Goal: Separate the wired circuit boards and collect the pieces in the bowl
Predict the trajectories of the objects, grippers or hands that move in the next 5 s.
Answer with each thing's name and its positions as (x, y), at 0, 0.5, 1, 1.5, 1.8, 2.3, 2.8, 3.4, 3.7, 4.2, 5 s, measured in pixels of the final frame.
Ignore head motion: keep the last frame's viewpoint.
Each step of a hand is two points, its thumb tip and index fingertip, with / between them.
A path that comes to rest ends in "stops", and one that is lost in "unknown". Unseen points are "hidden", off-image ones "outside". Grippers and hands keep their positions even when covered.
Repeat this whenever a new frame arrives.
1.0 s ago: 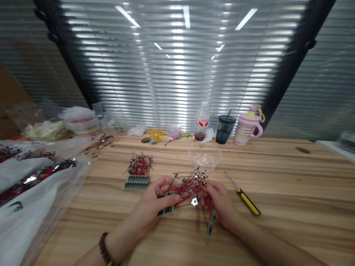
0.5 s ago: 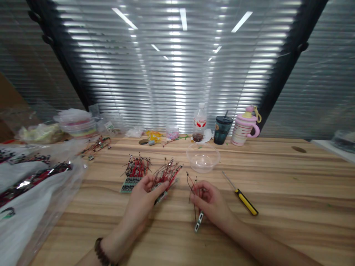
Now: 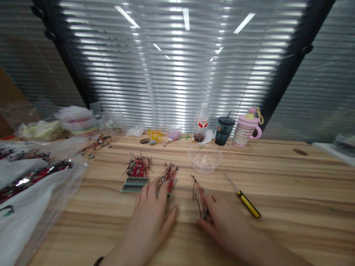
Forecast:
small wired circuit board: (202, 207) (196, 205) (190, 202) (196, 208) (193, 207) (188, 210) (190, 209) (210, 201) (210, 201) (206, 169) (191, 206)
small wired circuit board: hidden hidden hidden hidden hidden hidden hidden (182, 208) (177, 195) (181, 197) (183, 204)
left hand: (172, 205)/(170, 185) (196, 226)/(195, 233) (194, 215)/(196, 218) (192, 208)/(194, 213) (192, 209)/(193, 204) (189, 209)/(191, 208) (186, 210)/(190, 207) (180, 202)/(176, 202) (177, 200)/(171, 198) (183, 197)/(179, 191) (193, 207)/(194, 212)
right hand: (203, 219)/(200, 204) (188, 220)/(199, 207) (192, 204)/(194, 199) (193, 213)/(195, 203) (197, 205)/(193, 200) (191, 212)/(187, 209) (192, 216)/(188, 217) (205, 194)/(202, 189) (209, 198)/(208, 190) (212, 178)/(210, 170) (189, 217)/(194, 213)

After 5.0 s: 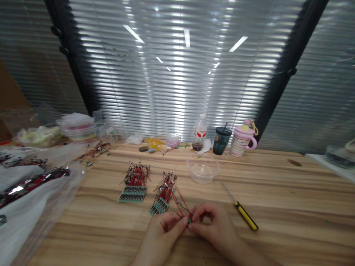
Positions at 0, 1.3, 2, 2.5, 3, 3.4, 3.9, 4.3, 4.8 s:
green circuit board panel with red wires: (163, 198) (163, 198) (163, 198) (165, 199) (174, 202) (176, 211) (173, 214) (174, 215) (175, 211)
small wired circuit board: (189, 216) hidden (198, 169) (197, 175) stops
small wired circuit board: (182, 215) hidden hidden (198, 179) stops
left hand: (192, 218)/(192, 223) (202, 166)/(201, 170) unknown
right hand: (187, 228)/(193, 224) (205, 172)/(204, 172) (200, 175)/(196, 170) (189, 229)/(181, 222) (178, 219)/(176, 220) (181, 218)/(179, 215) (176, 227)/(178, 223) (174, 228)/(176, 226) (175, 234)/(179, 226)

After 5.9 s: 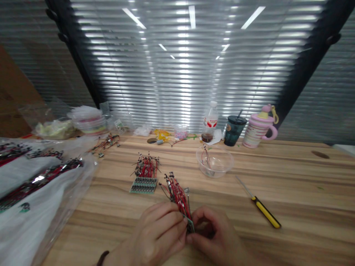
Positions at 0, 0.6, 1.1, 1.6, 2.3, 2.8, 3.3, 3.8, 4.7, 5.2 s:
green circuit board panel with red wires: (186, 211) (186, 208) (187, 215) (187, 213) (187, 210) (186, 215) (184, 222) (185, 222) (186, 224) (188, 209)
left hand: (188, 230)/(190, 227) (181, 219)/(188, 210) (179, 218)/(192, 213) (179, 215)/(191, 210) (180, 216)/(187, 210) (183, 220)/(190, 211) (184, 241)/(191, 225) (183, 238)/(190, 227) (181, 227)/(189, 221) (192, 231)/(191, 223)
right hand: (188, 241)/(191, 232) (192, 223)/(193, 215) (192, 222)/(191, 214) (193, 216)/(188, 213) (194, 218)/(192, 211) (191, 222)/(189, 209) (189, 248)/(187, 230) (193, 237)/(189, 229) (189, 230)/(193, 227) (194, 227)/(193, 215)

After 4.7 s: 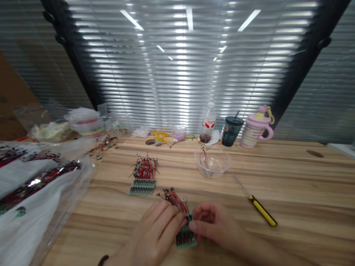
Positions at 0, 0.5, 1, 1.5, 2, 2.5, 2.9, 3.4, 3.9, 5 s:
green circuit board panel with red wires: (185, 224) (187, 210) (189, 218) (193, 216) (193, 221) (194, 224) (194, 227) (193, 215) (199, 202) (197, 215)
green circuit board strip with red wires: hidden hidden hidden hidden hidden hidden hidden hidden (177, 202) (180, 242)
left hand: (180, 227)/(187, 221) (191, 231)/(189, 223) (196, 243)/(192, 236) (192, 232)/(189, 230) (192, 237)/(189, 241) (190, 239)/(187, 244) (192, 243)/(188, 250) (188, 227)/(188, 229) (177, 213)/(179, 205) (183, 215)/(173, 223)
right hand: (187, 230)/(192, 227) (192, 227)/(191, 216) (194, 228)/(198, 211) (194, 233)/(191, 212) (197, 240)/(190, 226) (200, 244)/(192, 228) (201, 247)/(192, 233) (196, 228)/(190, 214) (197, 212)/(194, 206) (197, 232)/(191, 206)

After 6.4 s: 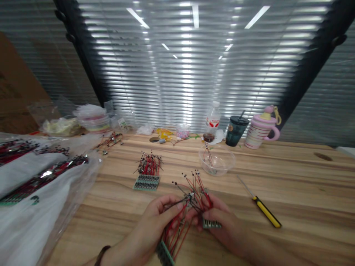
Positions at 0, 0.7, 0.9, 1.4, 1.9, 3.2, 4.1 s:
green circuit board panel with red wires: (207, 214) (206, 206) (208, 207) (212, 206) (209, 208) (205, 216) (202, 205)
green circuit board strip with red wires: (169, 244) (171, 247) (171, 247) (178, 238) (177, 244) (183, 241) (176, 214)
left hand: (186, 203)/(182, 211) (194, 217)/(182, 213) (191, 216)/(173, 212) (184, 217)/(176, 195) (191, 221)/(175, 220) (183, 216)/(193, 204) (175, 199)/(175, 186)
right hand: (201, 216)/(194, 204) (192, 215)/(197, 210) (195, 210)/(204, 214) (202, 199)/(207, 203) (203, 213)/(202, 206) (203, 221)/(193, 205) (202, 208)/(199, 197)

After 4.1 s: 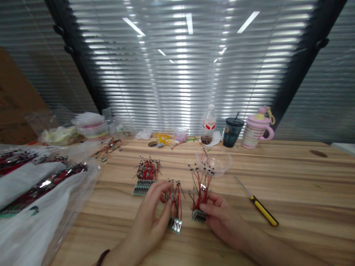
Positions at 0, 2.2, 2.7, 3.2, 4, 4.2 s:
yellow and black screwdriver: (261, 207) (234, 225) hidden hidden (262, 206) (250, 223)
green circuit board panel with red wires: (200, 207) (194, 190) (198, 202) (201, 205) (210, 212) (217, 224)
green circuit board strip with red wires: (175, 217) (171, 210) stops
left hand: (174, 203)/(174, 190) (209, 194)/(206, 197) (215, 209)/(214, 215) (214, 211)/(213, 217) (225, 222)/(221, 227) (236, 239)/(232, 244)
right hand: (200, 210)/(197, 200) (234, 233)/(225, 244) unknown

